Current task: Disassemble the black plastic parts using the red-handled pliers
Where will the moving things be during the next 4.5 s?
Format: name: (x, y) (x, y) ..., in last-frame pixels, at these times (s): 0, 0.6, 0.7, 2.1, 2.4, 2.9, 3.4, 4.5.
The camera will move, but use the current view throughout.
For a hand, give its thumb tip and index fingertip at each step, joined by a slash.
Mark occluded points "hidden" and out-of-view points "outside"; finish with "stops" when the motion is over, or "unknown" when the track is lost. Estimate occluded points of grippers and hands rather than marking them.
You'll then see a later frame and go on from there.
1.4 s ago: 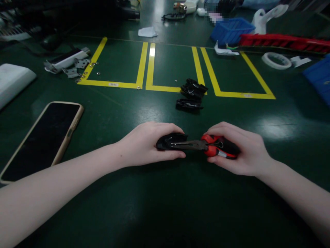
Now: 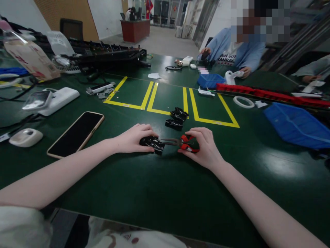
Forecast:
red-handled needle-nose pliers: (183, 143) (181, 138) (176, 137) (178, 141) stops
left hand: (155, 150)/(158, 138) (158, 148)/(150, 138) (158, 150)/(148, 138) (158, 154)/(153, 143) (160, 158)/(154, 141) (126, 140)/(127, 134) (132, 139)/(130, 142) (159, 152)/(155, 143)
right hand: (182, 148)/(184, 134) (178, 135)/(174, 132) (175, 134)/(172, 132) (172, 137)/(174, 136) stops

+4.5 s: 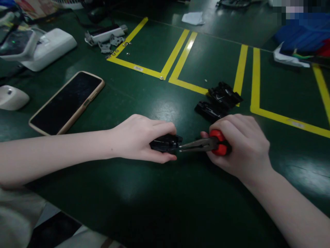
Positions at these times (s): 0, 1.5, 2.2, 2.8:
red-handled needle-nose pliers: (213, 143) (206, 143) (206, 139) (205, 137)
black plastic part: (166, 143) (165, 144) (165, 136) (165, 135)
left hand: (174, 155)/(170, 139) (172, 164)/(176, 142) (172, 150)/(174, 131) (174, 150)/(175, 132)

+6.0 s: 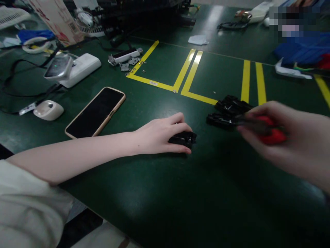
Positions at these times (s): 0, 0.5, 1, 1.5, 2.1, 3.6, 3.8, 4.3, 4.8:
red-handled needle-nose pliers: (262, 128) (220, 139) (215, 141) (215, 140) (214, 140) (216, 146) (217, 145) (218, 143) (215, 143)
black plastic part: (183, 138) (183, 140) (182, 141) (183, 139) (181, 140) (179, 145) (180, 145) (179, 143) (179, 141)
left hand: (190, 155)/(191, 134) (191, 156)/(189, 138) (192, 156)/(187, 139) (189, 154)/(191, 136) (192, 155)/(185, 139) (186, 160)/(184, 141) (186, 160)/(190, 139) (180, 150)/(199, 128) (186, 166)/(195, 110)
right hand: (243, 128)/(243, 117) (217, 136)/(218, 133) (216, 136)/(216, 136) (216, 139)/(215, 140) (213, 140)/(213, 138) (217, 143)/(218, 146) (216, 144)/(219, 146) (216, 144)/(217, 142) (220, 139)/(212, 134)

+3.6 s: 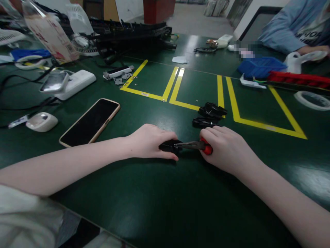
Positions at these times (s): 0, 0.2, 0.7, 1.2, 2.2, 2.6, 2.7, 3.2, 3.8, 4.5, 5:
red-handled needle-nose pliers: (202, 145) (202, 144) (203, 143) (201, 142) (198, 141) (199, 140) (198, 139) (199, 140) (196, 141) (197, 143) (197, 144)
black plastic part: (171, 147) (171, 146) (171, 144) (170, 142) (170, 139) stops
left hand: (178, 160)/(175, 143) (178, 159)/(180, 140) (172, 151)/(186, 130) (178, 165)/(181, 115) (176, 152)/(179, 121) (193, 247)/(219, 211) outside (191, 180)/(208, 154) (178, 155)/(178, 123) (178, 155)/(180, 125) (176, 155)/(181, 125)
right hand: (203, 143)/(203, 145) (202, 144)/(204, 145) (202, 143)/(202, 141) (205, 138)/(198, 135) (189, 145)/(192, 135) (190, 143)/(194, 134) (190, 143)/(193, 134) (190, 142)/(195, 134) (188, 145)/(192, 135) (188, 146)/(194, 140) (187, 149)/(193, 143)

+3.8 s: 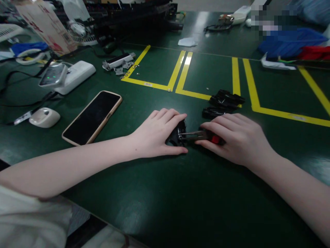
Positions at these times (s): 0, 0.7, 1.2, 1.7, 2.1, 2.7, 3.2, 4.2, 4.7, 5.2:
red-handled needle-nose pliers: (207, 135) (209, 137) (208, 138) (209, 139) (209, 140) (210, 140) (207, 142) (207, 141) (208, 142) (210, 140)
left hand: (186, 151)/(186, 115) (187, 150)/(189, 118) (184, 151)/(190, 117) (185, 153)/(189, 121) (187, 156)/(190, 118) (187, 156)/(189, 121) (188, 157)/(190, 120) (187, 154)/(192, 119) (188, 156)/(192, 123) (189, 157)/(190, 127)
right hand: (198, 139)/(202, 128) (198, 141)/(205, 134) (197, 143)/(204, 137) (198, 146)/(203, 138) (197, 147)/(204, 139) (198, 147)/(204, 137) (195, 148)/(201, 137) (195, 148)/(202, 141) (194, 150)/(203, 143) (196, 147)/(200, 136)

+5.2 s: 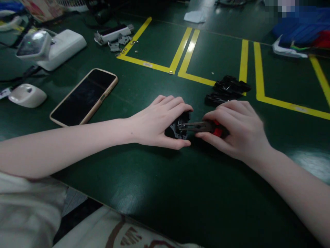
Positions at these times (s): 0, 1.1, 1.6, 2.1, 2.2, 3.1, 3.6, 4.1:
black plastic part: (178, 125) (178, 125) (178, 127) (178, 126) (177, 129) (177, 126) (175, 131) (176, 127)
left hand: (189, 143)/(192, 113) (191, 142)/(193, 113) (189, 145)/(195, 113) (188, 147)/(196, 109) (187, 149)/(195, 111) (185, 143)/(189, 112) (185, 152)/(170, 124) (187, 136)/(181, 122)
right hand: (196, 133)/(201, 123) (196, 132)/(201, 116) (196, 133)/(201, 118) (195, 135)/(204, 124) (196, 134)/(205, 124) (196, 133)/(203, 121) stops

